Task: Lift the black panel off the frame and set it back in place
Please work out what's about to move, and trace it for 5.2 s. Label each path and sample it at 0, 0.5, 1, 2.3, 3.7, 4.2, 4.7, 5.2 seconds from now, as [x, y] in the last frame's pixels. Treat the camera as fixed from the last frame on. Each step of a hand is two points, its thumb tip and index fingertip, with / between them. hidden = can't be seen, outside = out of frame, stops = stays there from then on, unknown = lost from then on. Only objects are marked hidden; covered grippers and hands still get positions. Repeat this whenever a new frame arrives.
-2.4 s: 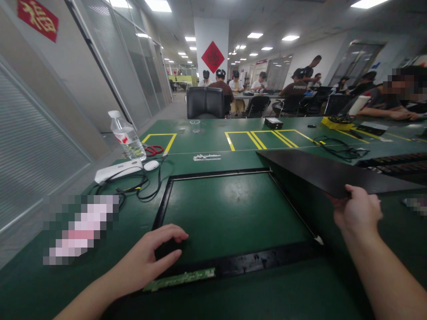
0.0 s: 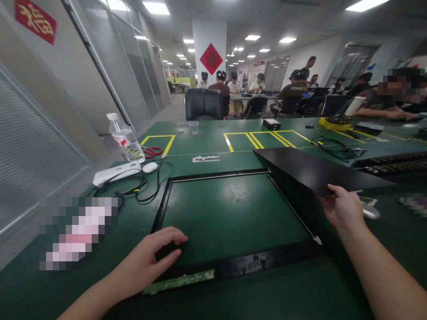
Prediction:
flat black panel: [316, 168] [305, 168] [255, 186] [200, 214] [221, 213] stops
left hand: [178, 250]/[188, 245] [172, 234]/[179, 225] [148, 206]/[159, 201] [135, 214]/[134, 197] [170, 222]/[167, 202] stops
right hand: [325, 186]/[339, 184] [335, 186]/[342, 182] [336, 193]/[330, 179] [294, 198]/[290, 191] [296, 198]/[300, 196] [295, 197]/[301, 197] [296, 197]/[303, 196] [297, 196]/[305, 197]

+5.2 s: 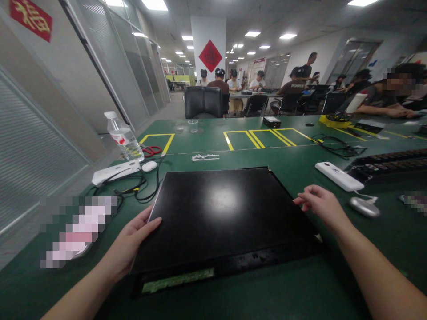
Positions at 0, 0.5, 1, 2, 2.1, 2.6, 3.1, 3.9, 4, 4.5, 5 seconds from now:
left hand: [168, 223]/[165, 201] [169, 221]/[166, 200] [172, 224]/[169, 201] [166, 223]/[166, 200] [167, 223]/[167, 200] [168, 225]/[168, 201] [170, 225]/[165, 201] [163, 220]/[162, 206] [164, 222]/[164, 208] [167, 224]/[165, 213] [164, 226]/[164, 213]
right hand: [296, 194]/[305, 196] [295, 193]/[304, 196] [293, 196]/[300, 200] [293, 199]/[295, 201] stops

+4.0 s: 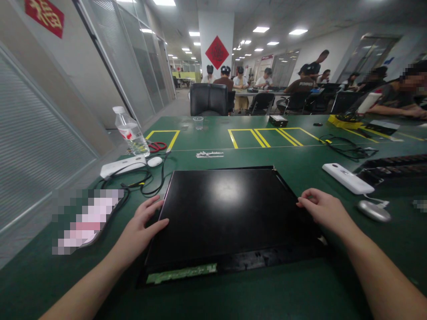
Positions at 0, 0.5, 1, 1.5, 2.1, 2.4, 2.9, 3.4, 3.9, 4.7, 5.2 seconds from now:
left hand: [170, 216]/[169, 203] [172, 218]/[171, 207] [170, 220]/[170, 208] [174, 234]/[180, 217] [167, 259]/[185, 253] [168, 258]/[185, 257] [168, 258]/[185, 260] [169, 258]/[185, 258] [166, 225]/[169, 215] [161, 221]/[156, 229] [162, 212]/[148, 221]

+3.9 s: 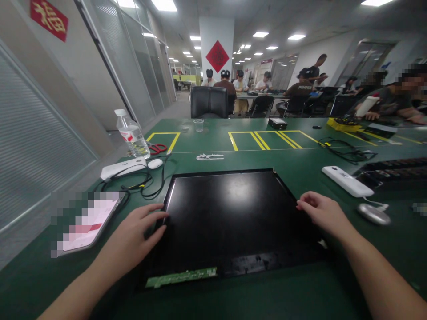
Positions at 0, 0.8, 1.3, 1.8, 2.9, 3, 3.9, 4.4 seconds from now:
flat black panel: [228, 214] [228, 214] [228, 211] [228, 211] [228, 211] [228, 211] [227, 211] [220, 210]
left hand: [166, 228]/[169, 218] [161, 224]/[156, 232] [163, 215]/[148, 224] [164, 213]/[158, 201] [172, 213]/[169, 205] [171, 214]/[168, 205] [168, 215]/[167, 203] [160, 221]/[162, 195]

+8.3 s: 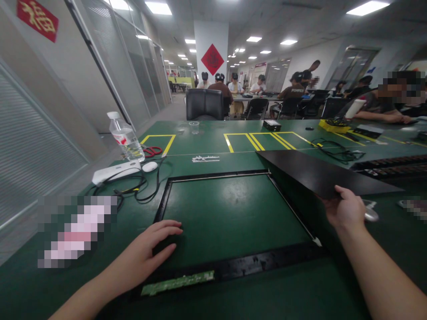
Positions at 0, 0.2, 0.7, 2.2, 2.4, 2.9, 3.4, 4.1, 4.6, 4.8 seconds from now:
flat black panel: hidden [322, 171] [312, 171] [209, 207] [205, 210] [203, 212] [207, 212] [217, 211] [221, 211] [222, 212]
left hand: [175, 244]/[184, 235] [173, 245]/[183, 236] [170, 242]/[181, 226] unknown

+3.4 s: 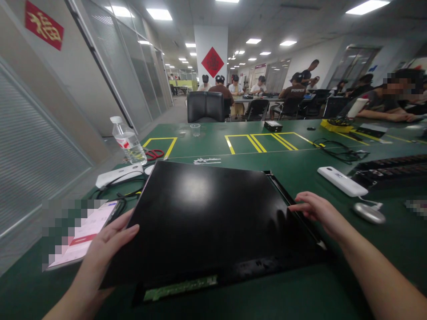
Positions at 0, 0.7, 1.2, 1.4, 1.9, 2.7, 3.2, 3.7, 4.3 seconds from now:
flat black panel: [209, 216] [220, 214] [224, 215] [224, 215] stops
left hand: [147, 225]/[147, 201] [162, 222]/[164, 203] [169, 226]/[168, 206] [170, 228]/[168, 207] [171, 227]/[169, 207] [174, 229]/[172, 208] [174, 228]/[171, 206] stops
right hand: [297, 196]/[297, 200] [301, 194]/[301, 199] [301, 195]/[300, 200] [300, 196]/[297, 201] [297, 201]/[298, 207] [296, 204]/[297, 211] stops

